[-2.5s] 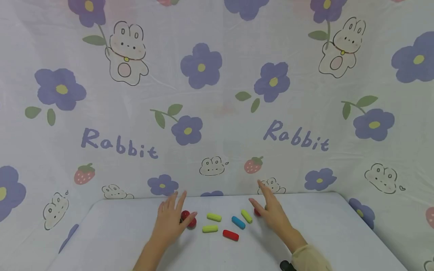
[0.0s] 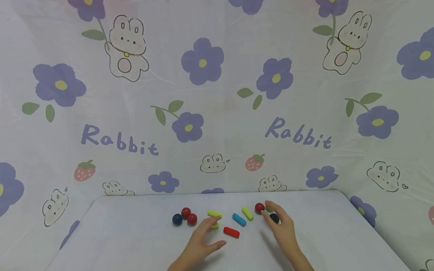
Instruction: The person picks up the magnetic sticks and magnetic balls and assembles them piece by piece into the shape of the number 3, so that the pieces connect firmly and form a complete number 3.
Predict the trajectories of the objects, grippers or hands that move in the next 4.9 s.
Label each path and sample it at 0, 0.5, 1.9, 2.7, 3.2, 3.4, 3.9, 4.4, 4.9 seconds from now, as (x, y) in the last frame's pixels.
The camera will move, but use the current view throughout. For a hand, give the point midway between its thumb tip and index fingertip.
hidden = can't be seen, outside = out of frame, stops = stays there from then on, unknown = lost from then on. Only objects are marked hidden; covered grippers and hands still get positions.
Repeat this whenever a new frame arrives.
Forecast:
red magnetic stick: (232, 233) (232, 233) (232, 234) (230, 234) (229, 236) (229, 238) stops
dark blue magnetic ball: (274, 218) (274, 218) (274, 219) (274, 220) (274, 220) (274, 220) (275, 220) (270, 221) (257, 225)
left hand: (227, 220) (232, 223) (232, 223) (230, 225) (229, 225) (228, 228) stops
right hand: (263, 200) (268, 204) (271, 209) (271, 210) (271, 210) (271, 210) (271, 210) (267, 211) (255, 216)

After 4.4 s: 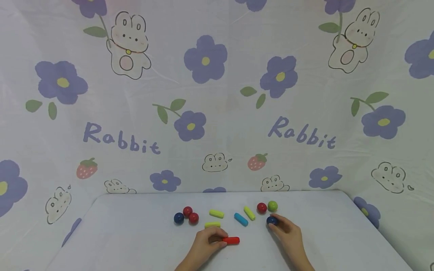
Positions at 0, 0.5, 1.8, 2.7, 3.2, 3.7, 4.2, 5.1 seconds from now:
dark blue magnetic ball: (272, 221) (259, 225) (245, 235) stops
left hand: (230, 229) (230, 229) (230, 228) (230, 228) (230, 227) (225, 217) (211, 205) (190, 205)
right hand: (269, 211) (257, 216) (245, 224) stops

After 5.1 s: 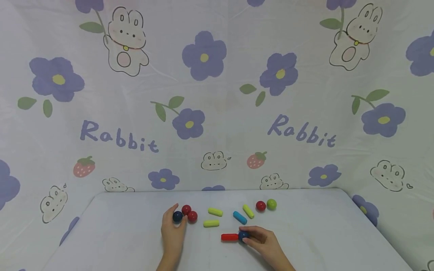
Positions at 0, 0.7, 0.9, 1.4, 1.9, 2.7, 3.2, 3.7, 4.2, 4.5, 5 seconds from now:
dark blue magnetic ball: (178, 217) (178, 218) (178, 218) (179, 217) (182, 213) (206, 222) (212, 230) (213, 234) (215, 237) stops
left hand: (189, 204) (188, 207) (188, 208) (188, 207) (191, 203) (212, 212) (217, 220) (219, 223) (221, 224) stops

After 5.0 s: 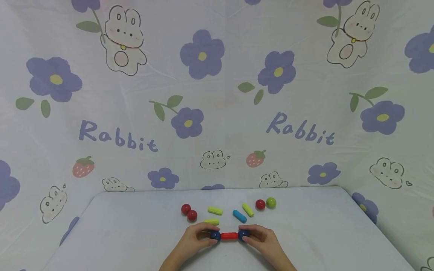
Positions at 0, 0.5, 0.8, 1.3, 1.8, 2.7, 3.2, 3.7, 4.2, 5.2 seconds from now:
left hand: (221, 225) (225, 223) (227, 223) (231, 223) (234, 223) stops
right hand: (243, 222) (244, 222) (244, 222) (243, 223) (243, 223) (244, 222) (247, 215) (245, 207) stops

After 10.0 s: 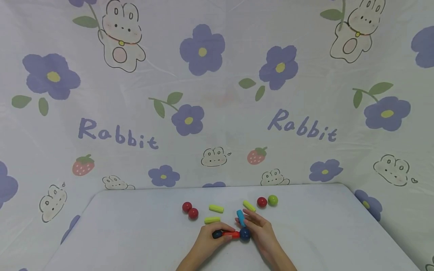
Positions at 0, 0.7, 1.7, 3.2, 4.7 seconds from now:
red magnetic ball: (262, 202) (262, 202) (262, 202) (261, 205) (241, 206)
right hand: (245, 206) (246, 206) (255, 198) (260, 197) (243, 198)

